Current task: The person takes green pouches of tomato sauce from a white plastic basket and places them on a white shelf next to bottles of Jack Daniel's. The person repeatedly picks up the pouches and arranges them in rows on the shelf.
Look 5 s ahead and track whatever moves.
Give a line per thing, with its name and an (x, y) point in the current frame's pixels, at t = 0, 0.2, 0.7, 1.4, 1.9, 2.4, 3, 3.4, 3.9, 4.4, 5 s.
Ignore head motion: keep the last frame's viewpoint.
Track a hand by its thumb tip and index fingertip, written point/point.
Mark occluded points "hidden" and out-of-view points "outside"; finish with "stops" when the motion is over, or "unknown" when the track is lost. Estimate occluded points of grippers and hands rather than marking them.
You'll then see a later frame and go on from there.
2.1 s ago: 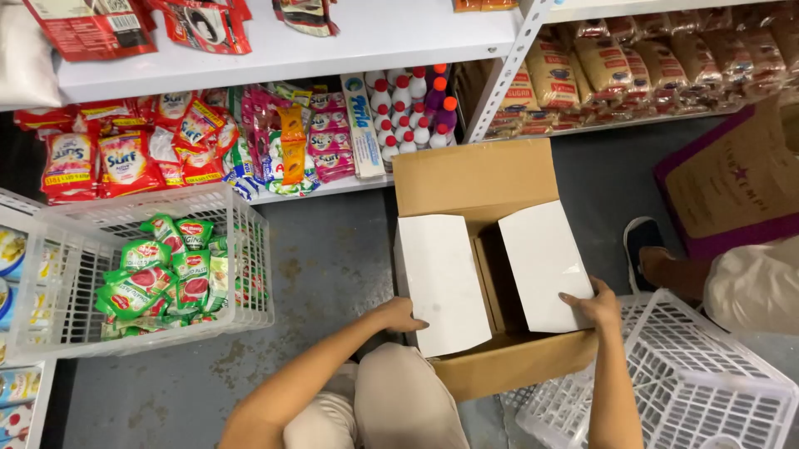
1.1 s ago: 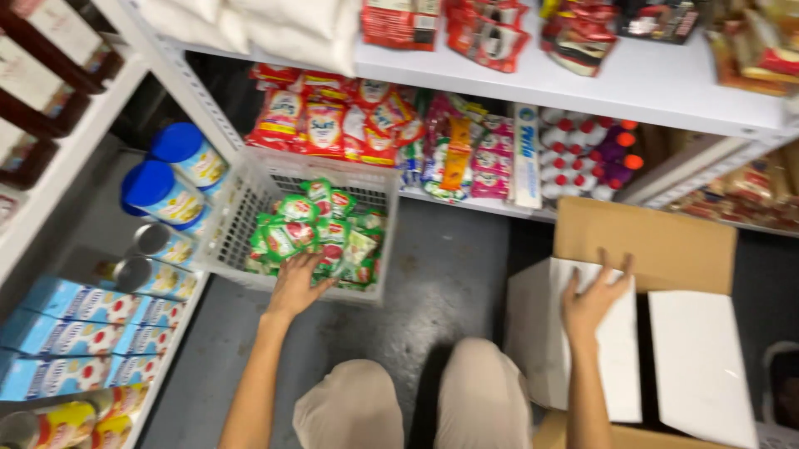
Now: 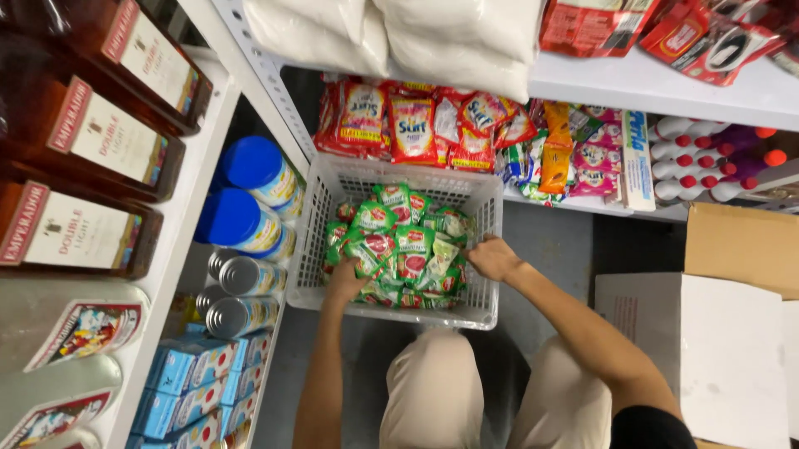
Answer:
white plastic basket of green pouches: (397, 243) (395, 245) (402, 270) (410, 266) stops
green Del Monte tomato sauce pouch: hidden hidden hidden hidden hidden hidden hidden hidden hidden (401, 272) (374, 249)
left hand: (371, 279)/(359, 257) (374, 283)/(364, 264) (381, 304)/(370, 289) (390, 273)/(383, 244) (363, 246)/(356, 236) (408, 274)/(406, 263) (376, 273)/(349, 246) (388, 305)/(398, 288) (408, 321)/(406, 305) (412, 287)/(401, 292) (359, 243)/(357, 233)
right hand: (477, 261)/(471, 257) (482, 264)/(479, 265) (484, 285)/(482, 276) (400, 228)/(413, 210) (433, 208)/(430, 203) (418, 233)/(420, 231) (392, 248)/(381, 213) (380, 246)/(381, 213) (354, 249)/(366, 235) (376, 218)/(373, 216) (401, 255)/(386, 245)

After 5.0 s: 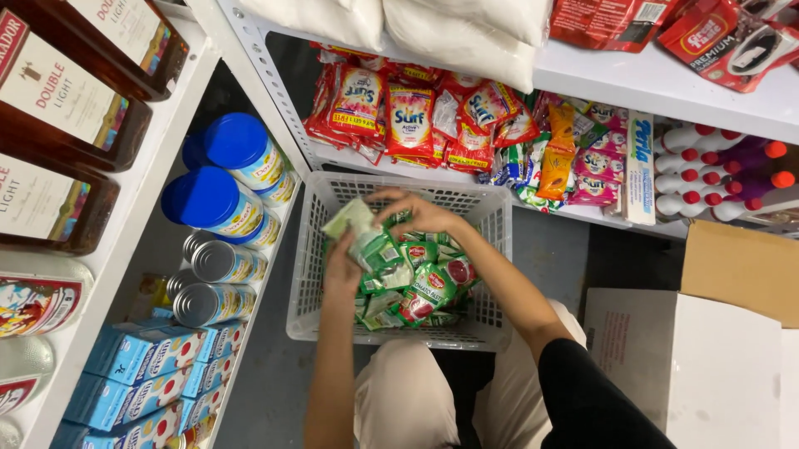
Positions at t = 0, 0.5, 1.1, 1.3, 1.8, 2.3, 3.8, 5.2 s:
green Del Monte tomato sauce pouch: hidden hidden (360, 215) (400, 192) (461, 217) (519, 69) hidden hidden
green Del Monte tomato sauce pouch: (365, 239) (291, 245) (305, 254) (323, 252) (404, 244) (431, 194) outside outside
left hand: (349, 231)/(348, 221) (264, 257)/(276, 233) (280, 242)/(298, 235) (297, 232)/(320, 224) (418, 248)/(418, 223) (468, 163)/(444, 131) unknown
right hand: (394, 246)/(377, 234) (336, 268)/(334, 239) (379, 204)/(376, 195) (423, 178)/(419, 178) (427, 185)/(426, 174) (513, 168)/(506, 122) unknown

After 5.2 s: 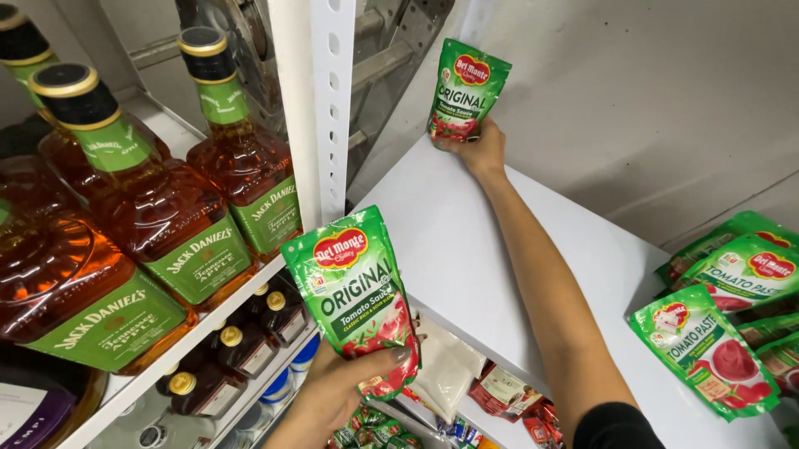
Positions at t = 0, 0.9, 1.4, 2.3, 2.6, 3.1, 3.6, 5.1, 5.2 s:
green Del Monte tomato sauce pouch: (356, 303) (432, 152) (442, 135) (451, 129) (449, 128) (449, 128) hidden hidden hidden
left hand: (391, 357)/(388, 314) (435, 159)/(438, 154) (435, 176)/(402, 137) (417, 184)/(397, 143) (417, 229)/(407, 182) (332, 414)/(329, 394) (337, 443)/(344, 422) outside outside
right hand: (439, 144)/(464, 119) (449, 218)/(437, 182) (434, 173)/(444, 165) (438, 179)/(449, 159) (449, 229)/(477, 190) (403, 387)/(401, 385) (364, 434)/(363, 428) (355, 421)/(356, 412) (338, 420)/(336, 406)

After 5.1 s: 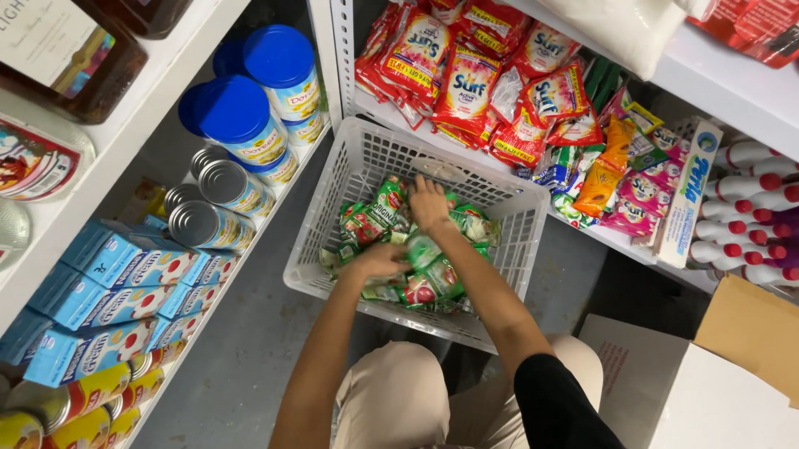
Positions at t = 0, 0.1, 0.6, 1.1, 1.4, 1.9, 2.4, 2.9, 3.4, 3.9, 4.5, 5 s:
green Del Monte tomato sauce pouch: hidden hidden hidden (347, 182) (326, 195) (334, 186) (355, 190) (441, 217) (422, 217) (444, 230) (494, 104) hidden
green Del Monte tomato sauce pouch: hidden hidden hidden hidden hidden (397, 199) (423, 204) (458, 274) (499, 270) (551, 250) hidden hidden
left hand: (411, 270)/(409, 249) (433, 283)/(439, 258) (392, 226)/(354, 190) (369, 214)/(367, 210) (358, 216)/(355, 208) (363, 211)/(358, 203) (387, 225)/(381, 217) (435, 249)/(429, 235) (419, 241)/(414, 254) (462, 258)/(457, 229) (489, 84)/(499, 74) unknown
right hand: (418, 202)/(416, 189) (392, 203)/(384, 185) (389, 210)/(380, 208) (373, 224)/(368, 208) (373, 252)/(366, 222) (404, 185)/(410, 181) (464, 190)/(450, 184) (445, 287)/(443, 227) (466, 293)/(461, 265) (502, 253)/(504, 220) (670, 74)/(683, 40) unknown

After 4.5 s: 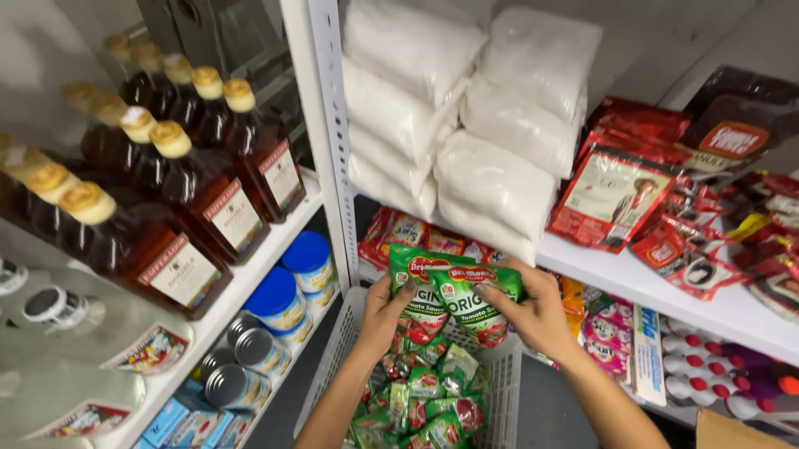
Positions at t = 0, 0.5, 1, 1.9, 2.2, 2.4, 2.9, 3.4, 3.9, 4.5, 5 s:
green Del Monte tomato sauce pouch: (418, 293) (431, 167) outside outside outside outside outside outside outside outside outside
green Del Monte tomato sauce pouch: (479, 302) (511, 194) outside outside outside outside stops
left hand: (413, 285)/(421, 277) (410, 128)/(425, 128) outside outside outside outside outside outside outside outside outside
right hand: (480, 290)/(486, 274) (533, 121)/(546, 96) outside outside outside outside outside outside outside outside outside

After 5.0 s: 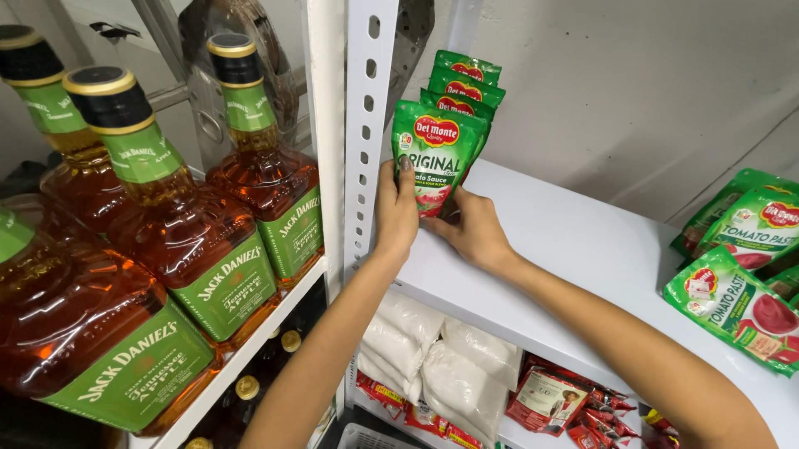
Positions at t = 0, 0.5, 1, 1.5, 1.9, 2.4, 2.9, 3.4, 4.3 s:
left hand: (403, 161)/(410, 164) (398, 157)/(409, 160) (435, 305)/(399, 253) outside outside outside outside outside outside
right hand: (427, 221)/(442, 207) (425, 224)/(440, 204) (468, 324)/(473, 264) outside/(477, 429) outside outside outside outside outside

